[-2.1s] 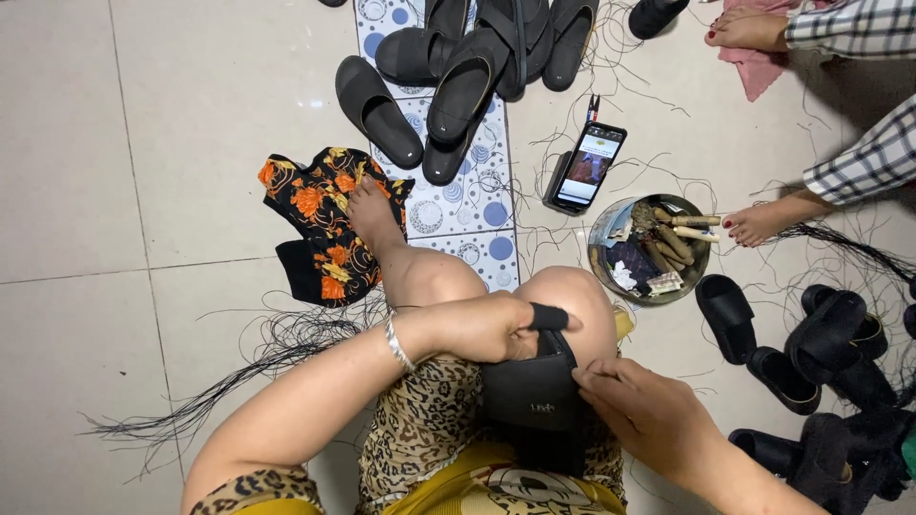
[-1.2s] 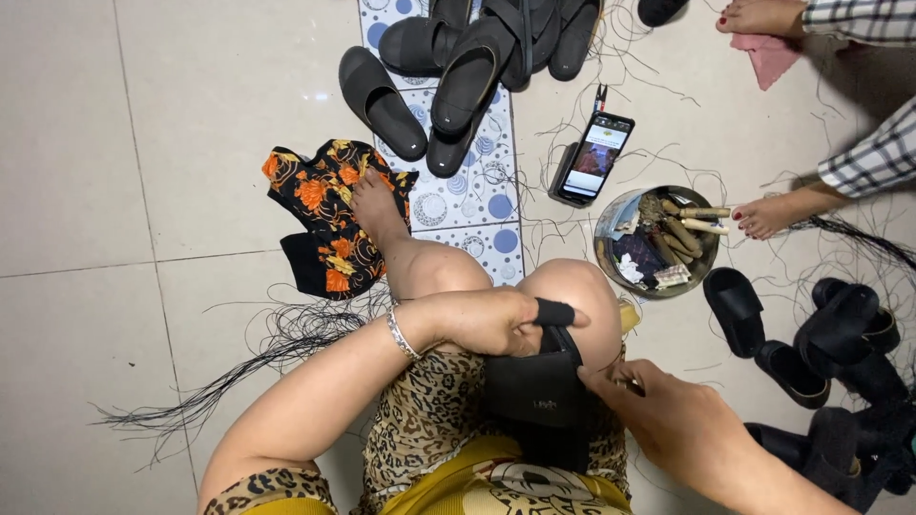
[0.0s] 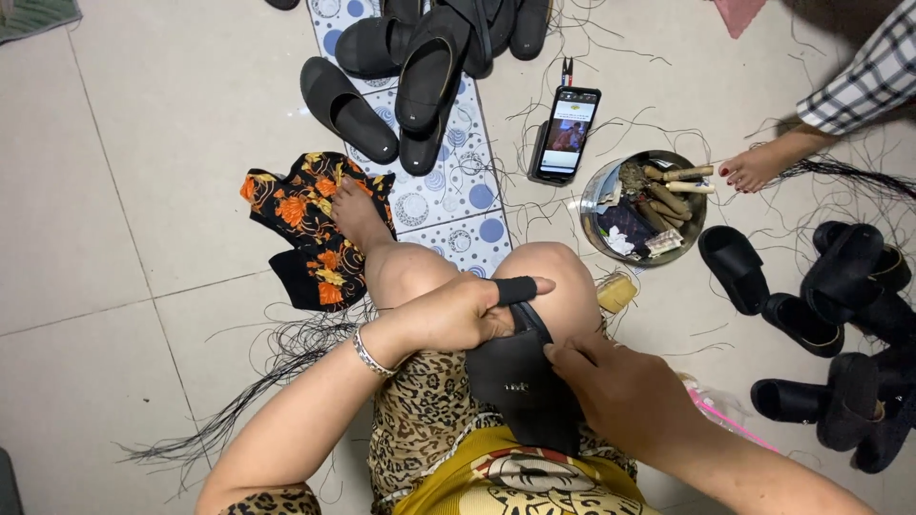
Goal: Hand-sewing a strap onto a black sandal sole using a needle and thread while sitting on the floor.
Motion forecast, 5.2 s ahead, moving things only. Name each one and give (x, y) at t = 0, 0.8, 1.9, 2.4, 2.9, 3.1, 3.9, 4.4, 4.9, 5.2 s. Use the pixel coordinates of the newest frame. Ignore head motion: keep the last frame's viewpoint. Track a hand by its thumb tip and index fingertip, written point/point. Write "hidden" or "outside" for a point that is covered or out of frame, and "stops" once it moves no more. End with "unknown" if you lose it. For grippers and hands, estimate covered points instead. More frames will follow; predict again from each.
wooden-handled sewing awl: hidden (622, 350) (571, 353) (677, 367) (650, 358) (608, 371) (604, 375) (602, 377) (647, 341) (676, 318)
black sewing thread: hidden (399, 309) (413, 322) (586, 360) (456, 355) (453, 348) (427, 349) (471, 346) (428, 335) (425, 325)
left hand: (501, 320)/(549, 281) (499, 329)/(534, 292) (504, 324)/(518, 276) (534, 348)/(504, 299) (406, 331)/(401, 321) (417, 330)/(409, 312) (257, 317)/(243, 302) (445, 363)/(452, 374) (313, 268)/(338, 311) (301, 284)/(281, 289)
right hand: (575, 374)/(554, 353) (579, 374)/(560, 355) (563, 357)/(565, 350) (655, 353)/(660, 378) (629, 356)/(614, 359) (578, 378)/(578, 378) (863, 277)/(848, 273) (577, 380)/(565, 331) (597, 338)/(578, 393) (661, 286)/(664, 253)

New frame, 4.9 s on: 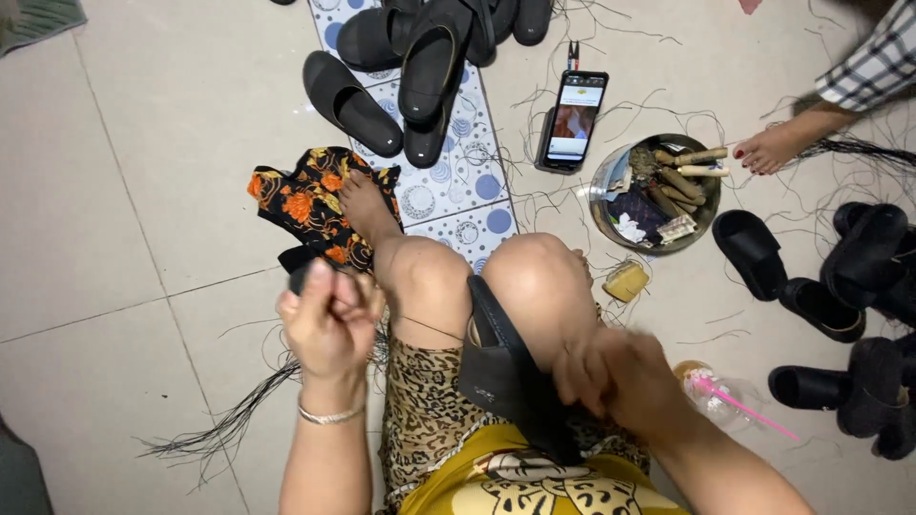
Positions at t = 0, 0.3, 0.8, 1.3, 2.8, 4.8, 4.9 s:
black slide sandal: (512, 375) (512, 375) (538, 364) (543, 362) (535, 374) (518, 378) (517, 377)
wooden-handled sewing awl: (657, 330) (686, 306) (569, 355) hidden (601, 352) (628, 336) (625, 320)
black sewing thread: (432, 329) (430, 319) (412, 324) (412, 324) (578, 325) (571, 335) (552, 362)
left hand: (315, 265)/(342, 307) (305, 281)/(286, 287) (540, 413)/(526, 336) (549, 394)/(540, 344) (521, 331)/(470, 329) (455, 336)/(448, 340) (459, 349)/(443, 366)
right hand: (605, 328)/(586, 384) (670, 274)/(673, 239) (596, 377)/(555, 348) (591, 375)/(556, 339) (596, 384)/(568, 347) (637, 310)/(612, 304) (563, 378)/(551, 351)

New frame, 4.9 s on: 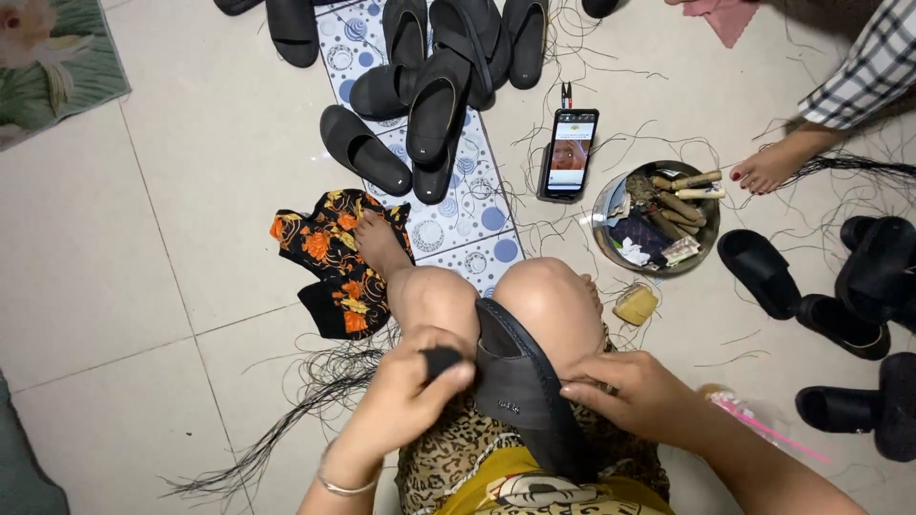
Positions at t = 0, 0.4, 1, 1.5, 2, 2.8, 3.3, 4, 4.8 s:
black slide sandal: (527, 392) (527, 392) (511, 365) (498, 330) (499, 334) (497, 334) (497, 333) (499, 330) (531, 384)
wooden-handled sewing awl: (631, 339) (616, 283) (598, 216) (588, 170) (582, 179) (573, 193) (583, 182) (573, 207) (617, 307)
black sewing thread: (558, 379) (455, 342) (574, 347) stops
left hand: (465, 364)/(451, 382) (395, 285)/(418, 320) (457, 363)/(416, 321) (444, 323)/(411, 300) (447, 327)/(414, 301) (449, 327)/(417, 303) (451, 326)/(418, 301) (449, 321)/(416, 298) (546, 453)/(506, 362)
right hand: (570, 395)/(557, 369) (562, 374)/(568, 413) (594, 220)/(590, 204) (583, 173)/(588, 139) (585, 198)/(568, 167) (579, 203)/(566, 174) (584, 186)/(587, 150) (572, 212)/(570, 184) (627, 316)/(604, 283)

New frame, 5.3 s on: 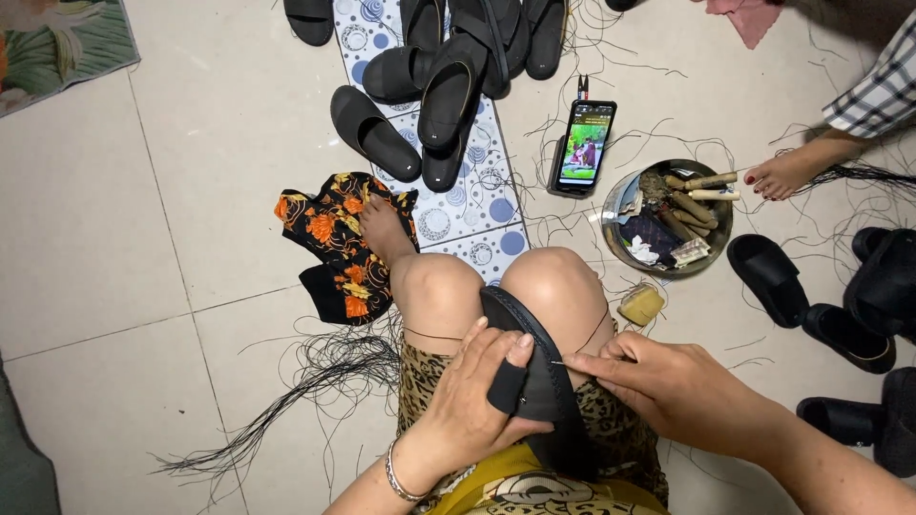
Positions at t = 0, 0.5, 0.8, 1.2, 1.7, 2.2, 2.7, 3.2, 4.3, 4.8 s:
black slide sandal: (541, 381) (542, 381) (537, 380) (539, 376) (533, 375) (540, 380) (539, 395) (544, 404) (529, 398) (521, 385)
wooden-handled sewing awl: (584, 363) (579, 364) (592, 362) (551, 360) (572, 358) (585, 360) hidden hidden (632, 379) (606, 364)
black sewing thread: (434, 336) (434, 336) (434, 336) (434, 336) (473, 335) (529, 332) (566, 337) (601, 340) (589, 368) (564, 362)
left hand: (559, 424)/(526, 340) (563, 421)/(528, 342) (568, 416)/(528, 340) (566, 411)/(516, 341) (471, 349)/(467, 344) (519, 332)/(519, 329) (520, 352)/(524, 353) (529, 360)/(547, 361) (514, 349)/(517, 332) (455, 310)/(457, 296)
right hand: (613, 385)/(570, 358) (617, 386)/(565, 360) (636, 392)/(572, 359) (574, 377)/(572, 369) (574, 375)/(566, 352) (586, 375)/(575, 344) (578, 385)/(562, 350) (624, 401)/(583, 365) (599, 389)/(598, 409) (586, 356)/(581, 351)

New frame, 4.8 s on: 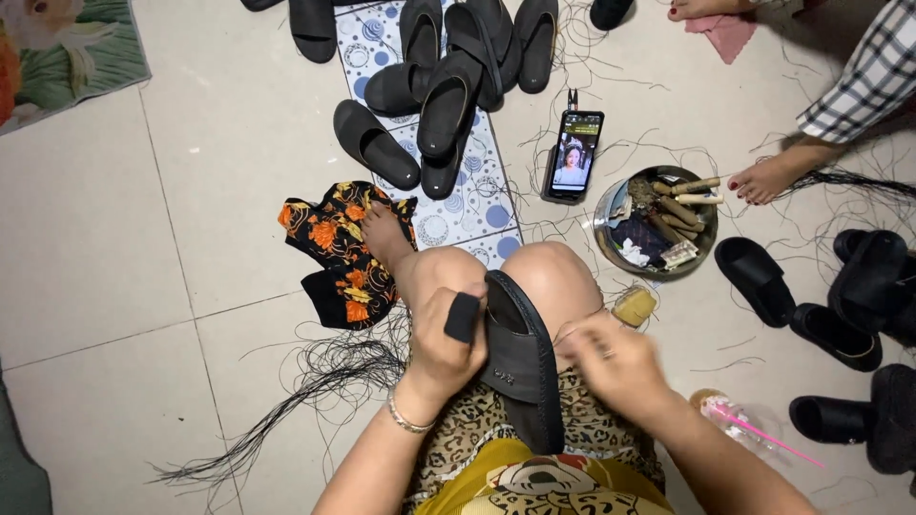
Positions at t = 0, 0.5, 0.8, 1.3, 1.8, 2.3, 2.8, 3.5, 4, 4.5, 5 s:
wooden-handled sewing awl: (601, 348) (598, 369) (596, 384) (596, 365) (596, 346) (585, 353) (557, 345) (562, 354) (566, 355) (599, 370) (635, 387)
black sewing thread: (561, 340) (579, 338) (496, 319) (458, 285) (441, 286) (441, 286) (441, 286) (504, 309) (581, 302) (581, 309) (585, 316)
left hand: (458, 292)/(460, 277) (481, 321)/(462, 317) (438, 297)/(471, 308) (384, 231)/(394, 255) (532, 400)/(534, 330) (543, 380)/(537, 331) (503, 328)/(505, 305) (460, 316)/(451, 322) (521, 312)/(513, 315) (518, 323)/(548, 319) (506, 290)/(508, 290)
right hand: (582, 341)/(577, 336) (760, 287)/(774, 281) (572, 384)/(557, 368) (612, 284)/(618, 313) (596, 368)/(559, 344) (595, 366)/(555, 336) (550, 355)/(555, 337) (559, 370)/(561, 342) (562, 370)/(569, 339) (564, 382)/(562, 350) (600, 391)/(616, 395)

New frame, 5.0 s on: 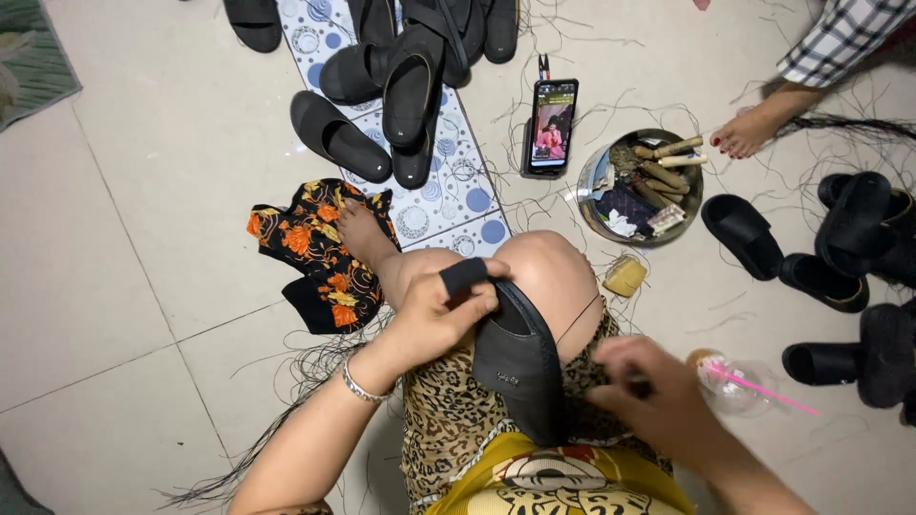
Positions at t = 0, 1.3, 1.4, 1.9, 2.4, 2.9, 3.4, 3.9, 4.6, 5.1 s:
wooden-handled sewing awl: (635, 381) hidden hidden hidden (672, 288) (580, 351) stops
black sewing thread: (578, 318) (576, 347) (577, 333) (520, 332) (441, 320) (574, 311) stops
left hand: (493, 299)/(495, 298) (420, 329)/(419, 300) (471, 325)/(475, 316) (396, 294)/(439, 315) (348, 278)/(355, 306) (510, 330)/(525, 296) (527, 329)/(522, 300) stops
right hand: (600, 389)/(617, 390) (790, 250)/(812, 240) (719, 268)/(736, 253) (577, 378)/(562, 385) (644, 286)/(634, 262) (604, 373)/(558, 347) (598, 383)/(553, 346) (605, 379)/(561, 344) (599, 382)/(560, 345) (614, 394)/(553, 351)

